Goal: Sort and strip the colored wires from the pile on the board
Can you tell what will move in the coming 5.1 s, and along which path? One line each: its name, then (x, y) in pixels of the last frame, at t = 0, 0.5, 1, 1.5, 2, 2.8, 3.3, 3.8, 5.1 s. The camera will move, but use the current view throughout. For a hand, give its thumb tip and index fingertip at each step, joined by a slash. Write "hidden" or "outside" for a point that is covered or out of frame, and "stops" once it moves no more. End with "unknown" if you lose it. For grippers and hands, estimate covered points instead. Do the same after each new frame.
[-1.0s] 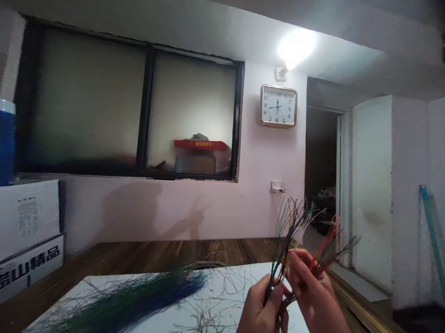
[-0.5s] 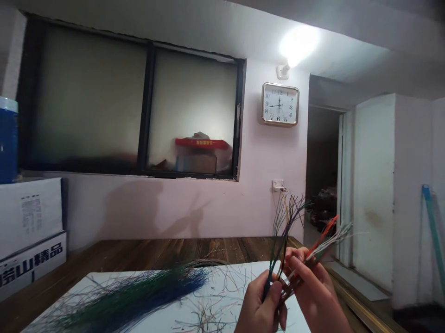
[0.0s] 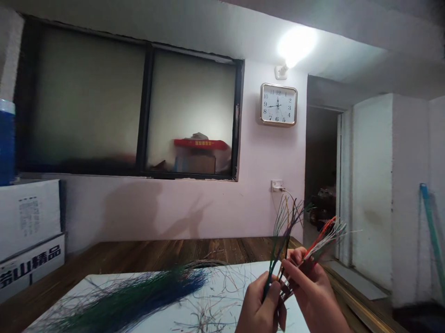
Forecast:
bundle of multicolored wires: (286, 273) (286, 277) (288, 278) (292, 284) (298, 285) (303, 285) (304, 284) (304, 284) (302, 279)
left hand: (280, 278)/(282, 296) (278, 276)/(283, 294) (274, 273)/(282, 294) (279, 278)/(286, 302) (283, 284)/(292, 306) (288, 286)/(294, 306) (286, 285)/(295, 299) (286, 285)/(296, 302) (282, 285)/(295, 313)
right hand: (287, 260)/(296, 264) (297, 263)/(294, 255) (300, 259)/(299, 267) (303, 255)/(288, 250) (295, 266)/(301, 273) (294, 271)/(295, 258) (293, 268)/(297, 260) (298, 266)/(301, 269) (280, 275)/(280, 275)

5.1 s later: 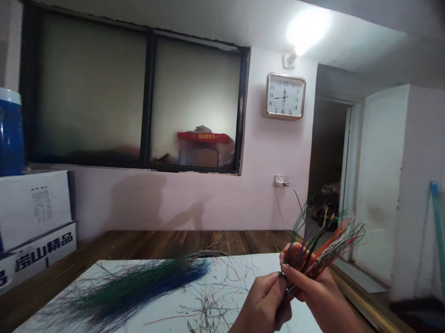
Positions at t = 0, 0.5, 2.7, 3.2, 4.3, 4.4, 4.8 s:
bundle of multicolored wires: (305, 270) (305, 269) (279, 258) (286, 263) (270, 265) (267, 267) (244, 254)
left hand: (284, 275)/(296, 301) (287, 277)/(294, 301) (287, 280)/(281, 299) (285, 276)/(294, 316) (288, 301)/(290, 292) (287, 301)/(288, 283) (267, 266)/(258, 257)

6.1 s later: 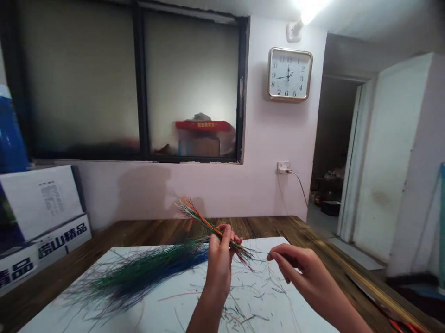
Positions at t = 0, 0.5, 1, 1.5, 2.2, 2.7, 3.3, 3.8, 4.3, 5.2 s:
bundle of multicolored wires: (217, 232) (213, 233) (228, 227) (270, 242) (277, 261) (270, 252) (254, 251) (270, 258) (279, 266) (290, 231)
left hand: (233, 226)/(229, 231) (229, 228)/(222, 226) (241, 230)/(241, 233) (278, 256)/(285, 256) (295, 268)/(287, 256) (281, 247)/(280, 253) (267, 245)/(263, 252) (282, 260)/(286, 256) (291, 281)/(283, 285) (254, 234)/(272, 264)
right hand: (272, 255)/(269, 268) (274, 256)/(273, 269) (271, 257)/(275, 271) (264, 248)/(271, 255) (278, 234)/(281, 240) (275, 236)/(277, 241) (283, 234)/(283, 238) (276, 236)/(283, 244) (280, 238)/(276, 226) (270, 232)/(270, 238)

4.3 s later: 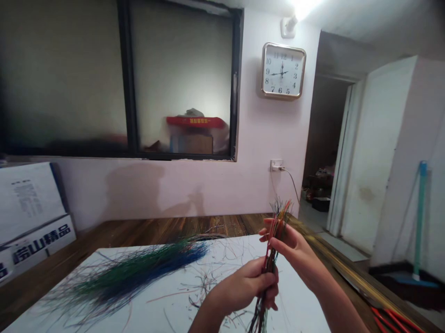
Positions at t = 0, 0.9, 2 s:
bundle of multicolored wires: (269, 264) (282, 228) (302, 237)
left hand: (280, 278)/(273, 282) (245, 232)/(263, 262) (239, 232)/(243, 246)
right hand: (270, 236)/(267, 224) (262, 230)/(261, 236) (283, 241)/(281, 244)

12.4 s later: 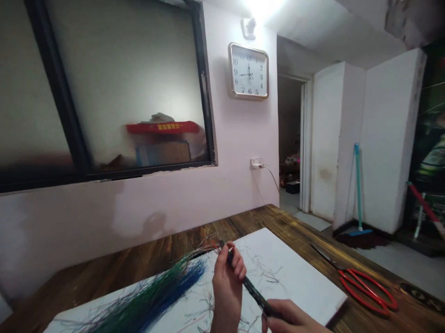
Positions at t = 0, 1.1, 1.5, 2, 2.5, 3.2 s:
bundle of multicolored wires: (247, 282) (317, 255) stops
left hand: (232, 246)/(234, 251) (211, 258)/(203, 249) (196, 258)/(192, 256) (199, 286)/(200, 289) (222, 273)/(219, 274) (231, 270)/(227, 264)
right hand: (268, 308)/(268, 319) (276, 266)/(278, 265) (259, 263)/(258, 257) (257, 252)/(258, 252) (260, 247)/(258, 250) (262, 240)/(259, 244)

